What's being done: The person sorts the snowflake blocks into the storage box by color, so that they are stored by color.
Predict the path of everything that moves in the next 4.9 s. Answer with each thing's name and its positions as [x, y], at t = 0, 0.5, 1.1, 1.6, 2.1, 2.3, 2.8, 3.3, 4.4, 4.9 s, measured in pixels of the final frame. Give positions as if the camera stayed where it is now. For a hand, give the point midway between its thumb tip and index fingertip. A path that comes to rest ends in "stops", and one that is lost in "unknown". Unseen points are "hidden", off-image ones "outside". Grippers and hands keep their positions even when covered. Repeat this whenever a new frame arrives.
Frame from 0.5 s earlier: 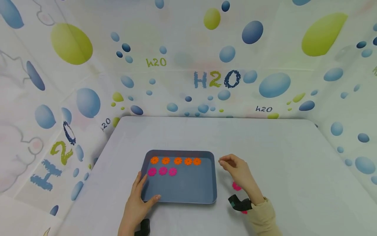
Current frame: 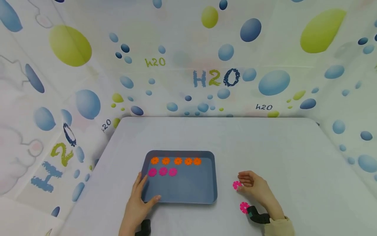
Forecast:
pink snowflake block: [237, 186] [237, 186] [234, 187] [233, 185] [222, 168] [208, 163] [184, 169] stops
right hand: [233, 181] [234, 186] [230, 189] [229, 184] [217, 167] [203, 164] [181, 170] [184, 170] [226, 163] [240, 192]

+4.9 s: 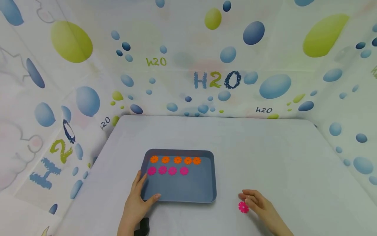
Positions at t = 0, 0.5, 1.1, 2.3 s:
pink snowflake block: [243, 207] [243, 210] [246, 211] [196, 169]
right hand: [238, 195] [237, 207] [238, 212] [192, 168]

